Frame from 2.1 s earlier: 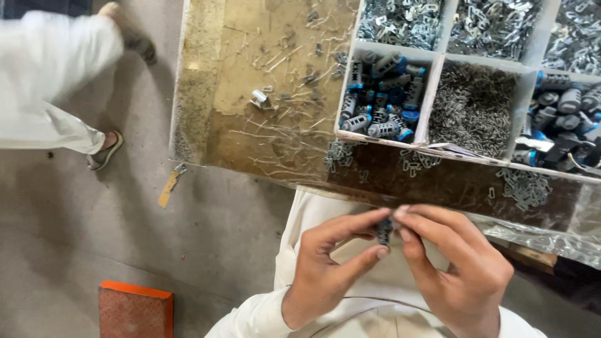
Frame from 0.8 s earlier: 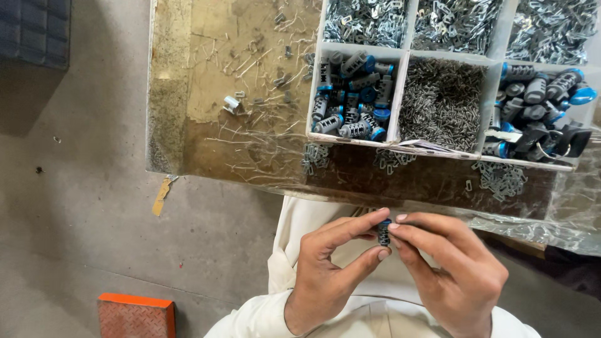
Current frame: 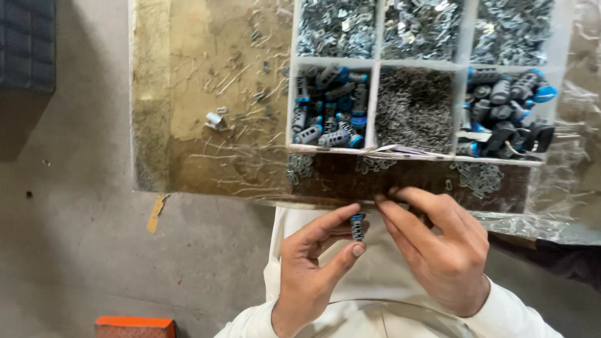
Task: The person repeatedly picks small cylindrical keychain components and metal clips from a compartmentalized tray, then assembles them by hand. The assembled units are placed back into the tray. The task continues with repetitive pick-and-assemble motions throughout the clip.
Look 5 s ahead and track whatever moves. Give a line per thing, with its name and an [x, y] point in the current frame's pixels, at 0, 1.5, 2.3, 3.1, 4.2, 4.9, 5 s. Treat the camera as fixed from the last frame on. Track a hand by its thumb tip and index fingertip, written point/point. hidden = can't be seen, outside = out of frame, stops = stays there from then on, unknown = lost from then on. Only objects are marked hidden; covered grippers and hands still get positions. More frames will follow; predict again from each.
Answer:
grey lock cylinder with blue cap: [357, 227] [380, 236] [391, 235] [392, 239] [354, 225] [381, 236] [380, 236]
left hand: [362, 249]/[354, 209] [384, 259]/[381, 215] [395, 260]/[389, 217] [396, 261]/[392, 217] [360, 246]/[351, 206] [384, 258]/[379, 214] [383, 257]/[378, 212]
right hand: [389, 214]/[388, 197] [393, 246]/[398, 232] [439, 216]/[450, 202] [404, 246]/[409, 232] [394, 214]/[398, 201] [392, 246]/[398, 234] [390, 246]/[394, 234]

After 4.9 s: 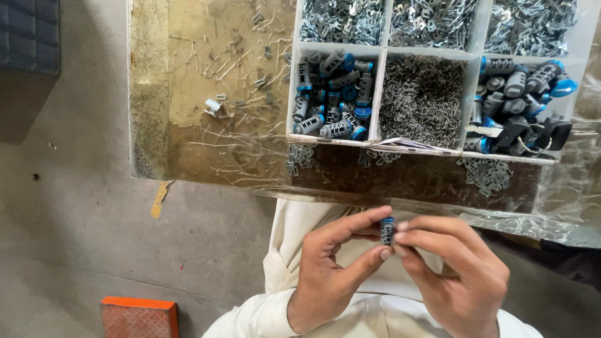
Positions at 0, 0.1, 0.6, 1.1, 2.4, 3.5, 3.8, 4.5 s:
grey lock cylinder with blue cap: [387, 231] [386, 231] [333, 213] [314, 210] [382, 230] [390, 259] [404, 269] [406, 259]
black-headed keys on a ring: [522, 135] [522, 135] [522, 135] [522, 135] [522, 135] [461, 213] [451, 225] [423, 244]
left hand: [390, 253]/[386, 208] [389, 253]/[386, 206] [340, 234]/[330, 194] [323, 229]/[312, 191] [373, 246]/[381, 212] [389, 273]/[391, 252] [401, 282]/[403, 259] [415, 289]/[414, 266]
right hand: [399, 242]/[406, 230] [397, 242]/[401, 230] [356, 209]/[345, 180] [340, 214]/[341, 198] [397, 233]/[399, 212] [465, 205]/[478, 184] [453, 230]/[454, 219] [424, 255]/[424, 226]

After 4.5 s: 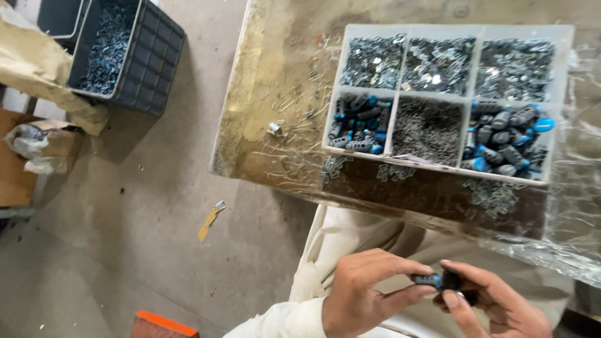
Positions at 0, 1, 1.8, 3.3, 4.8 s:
grey lock cylinder with blue cap: [427, 280] [417, 253] [411, 242] [407, 238] hidden
black-headed keys on a ring: [454, 285] [445, 252] [436, 241] [432, 240] hidden
left hand: [429, 294]/[426, 268] [418, 269]/[413, 246] [423, 269]/[406, 247] [402, 270]/[402, 263] [379, 234]/[386, 210]
right hand: [451, 289]/[451, 261] [434, 250]/[436, 233] [425, 246]/[424, 231] [426, 246]/[422, 228] [365, 98]/[361, 83]

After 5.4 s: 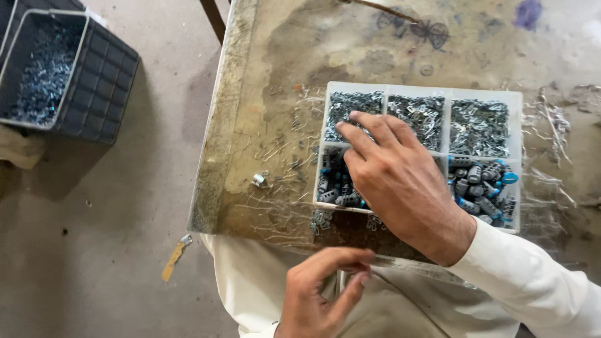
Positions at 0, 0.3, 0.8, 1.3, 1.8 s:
grey lock cylinder with blue cap: hidden [356, 217] [415, 171] [426, 168] [427, 174]
left hand: [362, 276]/[365, 254] [365, 240]/[347, 205] [414, 191]/[412, 150] [422, 186]/[432, 149] [417, 197]/[423, 164]
right hand: [359, 170]/[362, 160] [379, 226]/[378, 200] [442, 205]/[448, 174] [434, 194]/[437, 172] [441, 186]/[444, 167]

